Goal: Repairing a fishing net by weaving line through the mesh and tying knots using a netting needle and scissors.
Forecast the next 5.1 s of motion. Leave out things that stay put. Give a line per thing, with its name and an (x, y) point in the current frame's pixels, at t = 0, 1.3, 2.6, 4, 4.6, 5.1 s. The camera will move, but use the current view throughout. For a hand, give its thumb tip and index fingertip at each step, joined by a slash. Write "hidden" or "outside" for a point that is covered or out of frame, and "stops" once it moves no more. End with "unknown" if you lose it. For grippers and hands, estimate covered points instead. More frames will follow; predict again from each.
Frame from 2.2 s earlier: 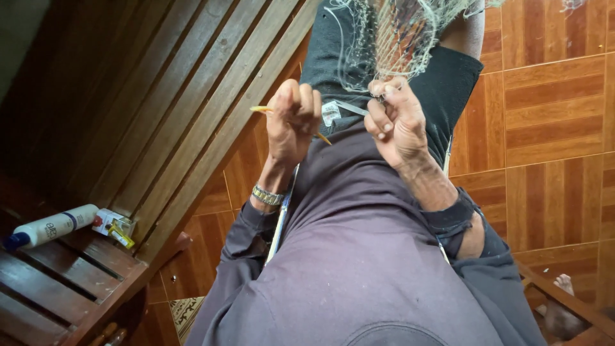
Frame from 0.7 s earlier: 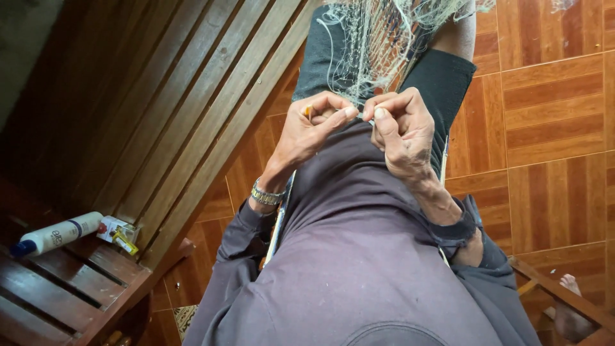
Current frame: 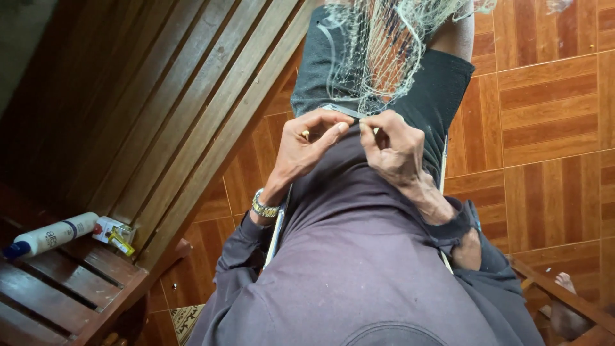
white fishing net: (384, 43) (379, 43) (385, 19) outside outside outside
yellow netting needle: (306, 135) (302, 130) (289, 133) (295, 170) (296, 174) (301, 176)
yellow-handled scissors: (357, 116) (357, 116) (378, 129) (384, 196) (374, 198) (377, 200)
left hand: (349, 124)/(352, 118) (345, 119)/(347, 112) (335, 120)/(336, 118) (357, 157)/(358, 149) stops
right hand: (363, 124)/(364, 123) (370, 120)/(369, 120) (391, 138)/(388, 119) (390, 183)/(400, 159) (389, 178)/(399, 155) (391, 175)/(403, 152)

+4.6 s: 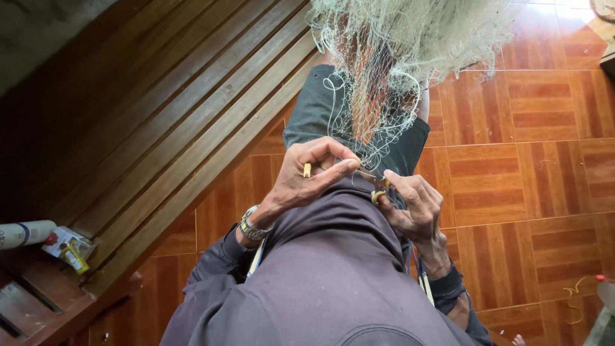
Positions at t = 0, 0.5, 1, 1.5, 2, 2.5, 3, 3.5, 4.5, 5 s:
white fishing net: (396, 53) (396, 55) (396, 55) (406, 42) (406, 42) (406, 42) (406, 42) (406, 42) (400, 50) (403, 57)
yellow netting needle: (307, 170) (311, 174) (308, 171) (299, 156) (330, 154) (400, 138) (393, 152) (386, 166) (416, 124) (431, 122)
yellow-handled scissors: (376, 183) (380, 180) (380, 180) (373, 167) (430, 140) stops
left hand: (357, 162)/(359, 157) (357, 163)/(359, 158) (353, 158)/(356, 151) (315, 134)/(330, 120) (349, 141)/(352, 102) (359, 152)/(354, 139) (358, 123)/(341, 117) (336, 77)/(298, 50) (336, 109)/(351, 111) (327, 108)/(336, 108)
right hand: (377, 191)/(386, 171) (379, 188)/(389, 169) (381, 189)/(388, 170) (378, 181)/(378, 171) (340, 175)/(346, 153) (387, 144)/(381, 141) (379, 148)/(368, 150) (373, 159)/(365, 170) (396, 124)/(386, 110) (406, 111)/(404, 111)

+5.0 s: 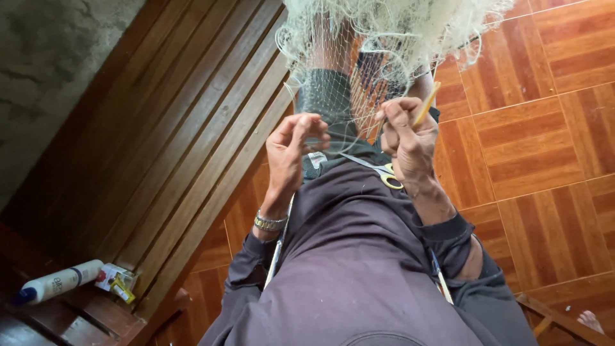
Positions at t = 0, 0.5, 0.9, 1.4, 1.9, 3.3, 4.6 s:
white fishing net: (380, 46) (373, 46) (377, 49) (382, 50) (384, 51) (372, 56) (372, 52)
yellow netting needle: (421, 111) (433, 117) (434, 115) (437, 118) (437, 117) (388, 125) (386, 123)
left hand: (306, 119)/(316, 116) (280, 119)/(291, 112) (297, 122)/(304, 114) (338, 130)/(338, 121) (342, 137)/(343, 132) (328, 129)/(330, 124) (325, 131)/(338, 133)
right hand: (391, 105)/(389, 105) (415, 104)/(415, 109) (423, 102)/(420, 106) (423, 101)/(419, 107) (422, 102)/(417, 106) (359, 126)/(359, 125) (357, 122)/(359, 121)

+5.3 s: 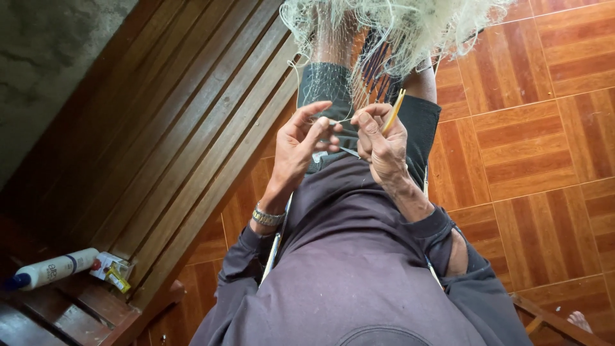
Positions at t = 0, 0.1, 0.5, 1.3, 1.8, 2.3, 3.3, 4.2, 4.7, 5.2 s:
yellow netting needle: (392, 115) (391, 115) (387, 98) (404, 106) (408, 105) (414, 105) (392, 108) (394, 108) (398, 112) (393, 115)
left hand: (326, 120)/(328, 103) (328, 121)/(326, 102) (339, 130)/(337, 119) (344, 104)/(346, 99) (348, 111)/(343, 93) (342, 114)/(342, 114) (349, 125)/(348, 123) (351, 125)/(351, 113) (353, 126)/(354, 125) (350, 128)/(350, 128)
right hand: (363, 117)/(365, 114) (363, 116)/(364, 113) (363, 99)/(355, 86) (373, 105)/(370, 101) (376, 108)/(374, 102) (382, 106)/(379, 100) (354, 125)/(356, 118) (359, 119)/(357, 118) (357, 123)/(360, 121) (355, 126)/(358, 123)

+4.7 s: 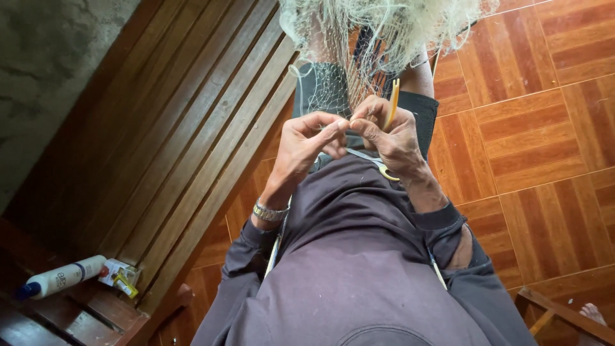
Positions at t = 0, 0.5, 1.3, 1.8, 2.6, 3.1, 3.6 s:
white fishing net: (375, 43) (375, 44) (368, 45) (357, 46) (349, 48) stops
yellow netting needle: (391, 109) (386, 111) (384, 111) (427, 132) (498, 166) (509, 161) (475, 135)
left hand: (346, 125)/(348, 124) (344, 127)/(344, 127) (339, 124)/(340, 124) (326, 120)/(326, 122) (305, 118)/(305, 122) (309, 118)/(310, 122) (312, 118)/(312, 124)
right hand: (351, 121)/(354, 119) (349, 124)/(352, 121) (350, 125)/(350, 110) (403, 165)/(382, 143) (504, 163)/(494, 159) (504, 160)/(505, 148) (455, 152)/(470, 145)

